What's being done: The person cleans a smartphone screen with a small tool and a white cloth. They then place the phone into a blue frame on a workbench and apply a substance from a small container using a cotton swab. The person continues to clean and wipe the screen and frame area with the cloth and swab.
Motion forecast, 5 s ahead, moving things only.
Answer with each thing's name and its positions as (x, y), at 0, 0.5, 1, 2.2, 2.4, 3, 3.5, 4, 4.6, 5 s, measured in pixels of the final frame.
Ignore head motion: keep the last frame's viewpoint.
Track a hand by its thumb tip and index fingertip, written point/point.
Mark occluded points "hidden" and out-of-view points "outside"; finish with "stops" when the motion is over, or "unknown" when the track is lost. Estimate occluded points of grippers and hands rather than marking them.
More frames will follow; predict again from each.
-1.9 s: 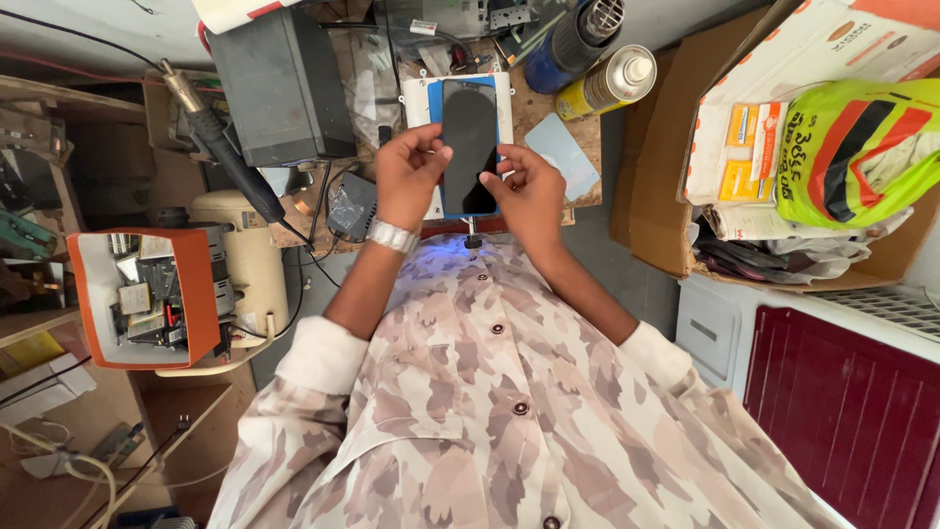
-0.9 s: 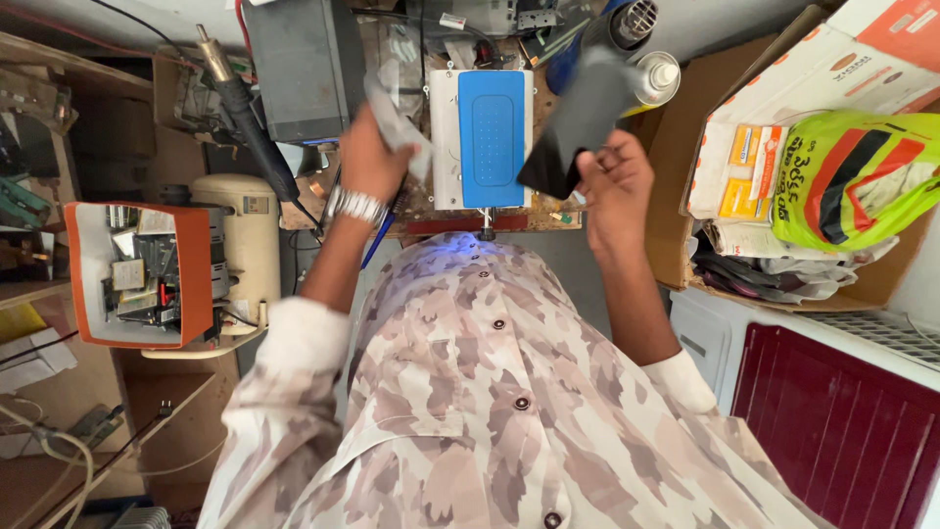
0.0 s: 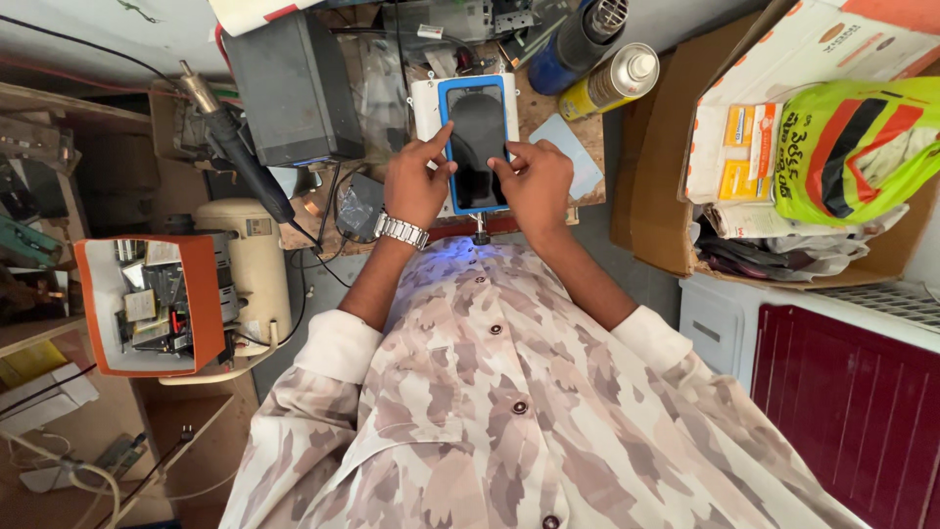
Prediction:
black smartphone screen: (477, 147) (475, 147) (474, 148) (501, 150) (478, 150) stops
small round clear spool with green label: hidden hidden hidden (551, 166) (551, 166) (551, 166) (537, 162) (576, 169) (564, 256) (545, 266)
left hand: (453, 168)/(454, 121) (456, 174)/(453, 120) (461, 177)/(446, 114) (489, 160)/(470, 107) (451, 154)/(423, 116) (409, 187)/(401, 184) (402, 189)/(397, 189) (412, 187)/(410, 185) (535, 240)/(542, 213) (460, 244)/(467, 254)
right hand: (494, 163)/(509, 144) (494, 154)/(505, 140) (496, 155)/(505, 140) (512, 208)/(523, 207) (513, 206)/(528, 211) (517, 206)/(528, 207) (531, 187)/(527, 148) (598, 162)/(571, 145) (586, 220)/(542, 230) (529, 269)/(520, 233)

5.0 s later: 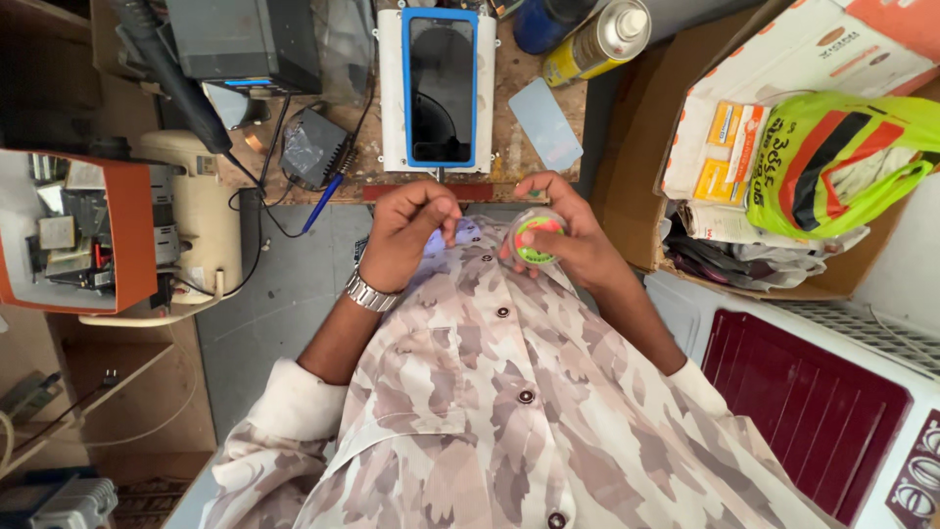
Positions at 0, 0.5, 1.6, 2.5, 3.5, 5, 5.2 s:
small round clear spool with green label: (538, 238) (501, 243) (417, 253) (498, 236) (526, 96) stops
wooden sliding tray with red mat: (427, 193) (427, 193) (427, 193) (427, 193) (461, 146) (435, 175) (435, 175)
left hand: (453, 203)/(459, 214) (447, 245)/(449, 243) (396, 272)/(405, 233) (427, 221)/(427, 226) (492, 172)/(496, 173) (499, 174)/(500, 178) (501, 173)/(504, 178)
right hand: (523, 238)/(516, 200) (484, 251)/(476, 215) (408, 242)/(410, 222) (499, 230)/(496, 212) (519, 187)/(512, 155) (510, 216)/(513, 195) (517, 162)/(528, 155)

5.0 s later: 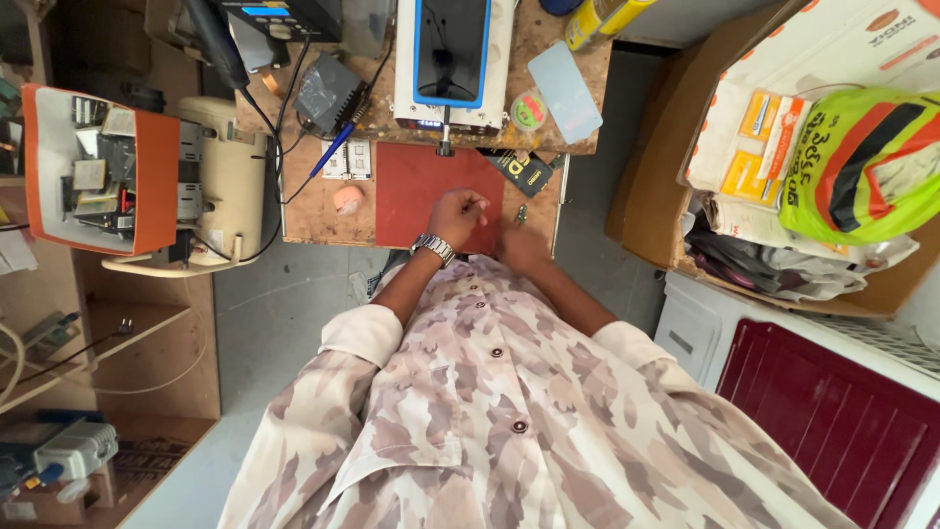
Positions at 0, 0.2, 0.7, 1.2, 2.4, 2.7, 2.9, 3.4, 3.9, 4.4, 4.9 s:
small round clear spool with green label: (529, 112) (529, 112) (529, 112) (529, 112) (529, 112) (529, 112) hidden hidden hidden hidden (514, 214)
small crumpled pinkish-white cloth: hidden hidden (513, 241) (489, 195) (448, 211) (467, 204) (452, 163) (417, 195) (411, 190) (425, 196) (417, 212)
left hand: (484, 201)/(487, 205) (486, 202)/(489, 206) (471, 205)/(476, 209) (450, 207)/(448, 207) (447, 210)/(454, 203) (453, 201)/(460, 192) (443, 167)/(441, 160) (410, 193)/(412, 186) (396, 190)/(403, 179) (418, 203)/(432, 192) (423, 215)/(421, 199)
right hand: (499, 242)/(506, 219) (513, 185)/(525, 176) (530, 223)/(538, 227) (489, 195)/(501, 170) (479, 203)/(477, 198) (490, 182)/(484, 180) (455, 184)/(448, 180) (443, 163)/(440, 170) (443, 183)/(433, 181) (444, 178)/(441, 179) (516, 226)/(532, 193)

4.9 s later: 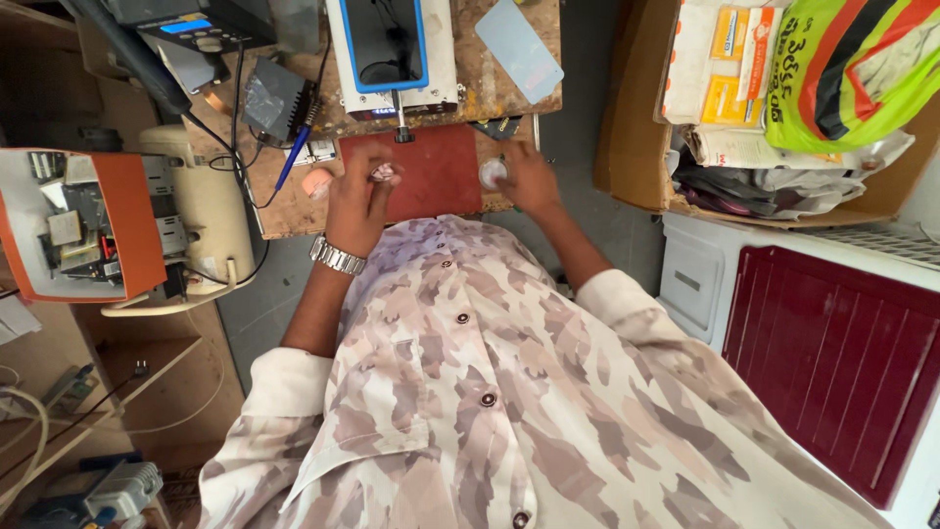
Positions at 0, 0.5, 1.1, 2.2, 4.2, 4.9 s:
small round clear spool with green label: (493, 173) (528, 189) (615, 202) (468, 148) (351, 192) (211, 84)
small crumpled pinkish-white cloth: (386, 173) (316, 182) (133, 209) hidden hidden outside
left hand: (393, 176)/(387, 159) (330, 174)/(329, 171) (151, 198)/(149, 194) outside (45, 215)/outside outside
right hand: (496, 182)/(506, 145) (510, 186)/(517, 174) (601, 164)/(611, 130) (520, 164)/(506, 128) (471, 222)/(464, 195) (475, 165)/(467, 139)

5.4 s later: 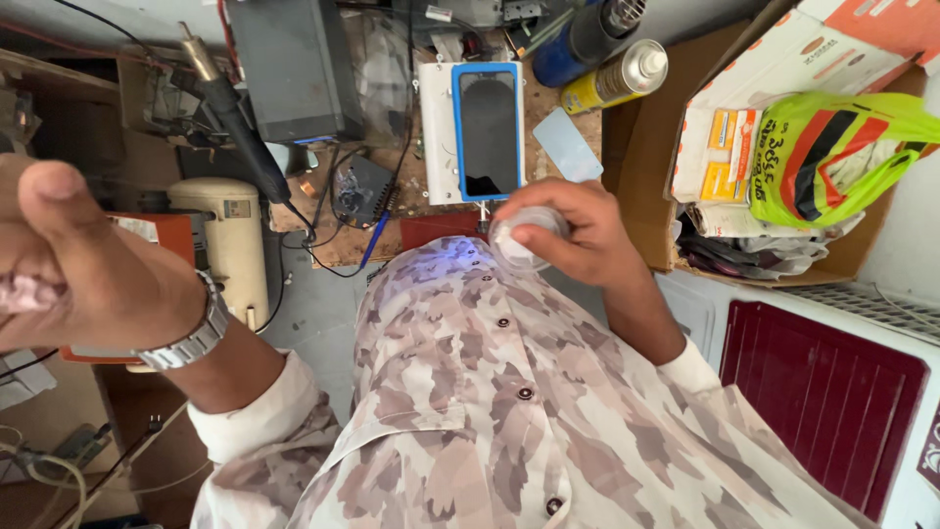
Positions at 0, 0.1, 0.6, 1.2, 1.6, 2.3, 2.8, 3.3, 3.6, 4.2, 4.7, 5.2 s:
small round clear spool with green label: (527, 240) (532, 245) (529, 259) (523, 203) (532, 161) (531, 147) (530, 137) (543, 113) (551, 128) (547, 136) (535, 166) (569, 109)
small crumpled pinkish-white cloth: (26, 292) (24, 270) outside outside (88, 276) (209, 238) (281, 221) (329, 216) (362, 215) (390, 212) (392, 187) (357, 132)
left hand: (51, 168)/(73, 262) (63, 160)/(70, 238) (25, 155)/(38, 218) outside/(16, 235) (122, 199)/(117, 263) (278, 175)/(240, 232) (342, 172)/(302, 222) (390, 181)/(346, 220) (417, 185)/(371, 219) (445, 190)/(396, 218) (440, 172)/(406, 197) (372, 129)/(379, 116)
right hand: (516, 231)/(506, 213) (528, 232)/(523, 214) (521, 244)/(517, 224) (533, 205)/(536, 159) (539, 156)/(550, 126) (550, 124)/(564, 115) (543, 132)/(538, 103) (575, 116)/(564, 80) (553, 98)/(573, 106) (559, 123)/(578, 113) (547, 147)/(550, 141) (586, 100)/(580, 74)

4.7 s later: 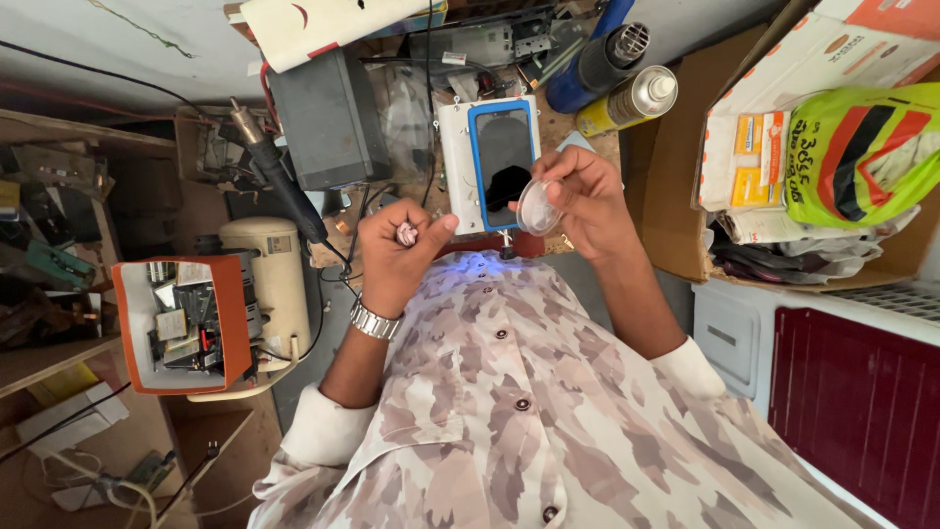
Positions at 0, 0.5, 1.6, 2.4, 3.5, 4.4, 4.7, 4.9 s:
small round clear spool with green label: (540, 207) (574, 149) (592, 198) (574, 177) (553, 170) (546, 191) (538, 199) (537, 182)
small crumpled pinkish-white cloth: (407, 234) (375, 183) (193, 172) (191, 192) (288, 192) (394, 192) stops
left hand: (451, 217)/(420, 242) (389, 180)/(395, 167) (212, 157)/(206, 159) (216, 175)/(211, 184) (304, 189)/(305, 186) (438, 181)/(405, 208) (429, 170)/(398, 200) (431, 173)/(401, 203)
right hand: (551, 189)/(554, 183) (589, 140)/(582, 116) (605, 184)/(582, 182) (575, 180)/(586, 132) (549, 166)/(564, 147) (530, 162)/(546, 160) (509, 184)/(533, 167) (519, 167)/(524, 146)

